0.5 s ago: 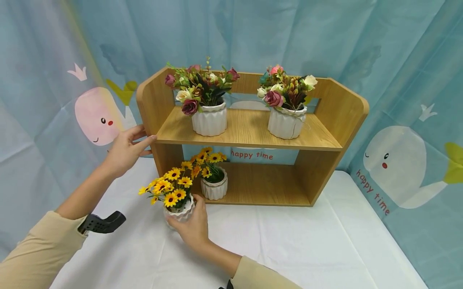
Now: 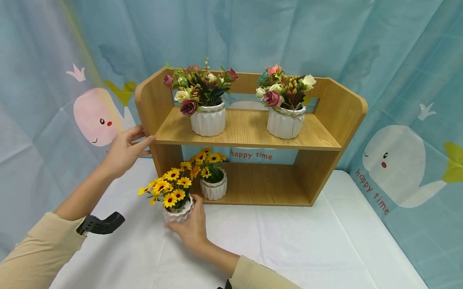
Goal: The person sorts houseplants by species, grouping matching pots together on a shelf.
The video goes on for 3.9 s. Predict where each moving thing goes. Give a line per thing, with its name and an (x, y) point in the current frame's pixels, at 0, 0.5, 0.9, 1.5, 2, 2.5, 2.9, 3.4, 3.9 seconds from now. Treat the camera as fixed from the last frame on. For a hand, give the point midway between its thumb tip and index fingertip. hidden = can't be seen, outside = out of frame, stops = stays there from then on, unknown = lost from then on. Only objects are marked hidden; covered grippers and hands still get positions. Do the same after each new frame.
white pot of yellow sunflowers: (174, 201) (174, 204) (179, 208) (195, 211) (217, 212) (238, 204) (248, 196) (259, 186) (267, 179)
right hand: (171, 210) (172, 213) (178, 214) (195, 218) (218, 219) (237, 212) (249, 203) (260, 194) (266, 187)

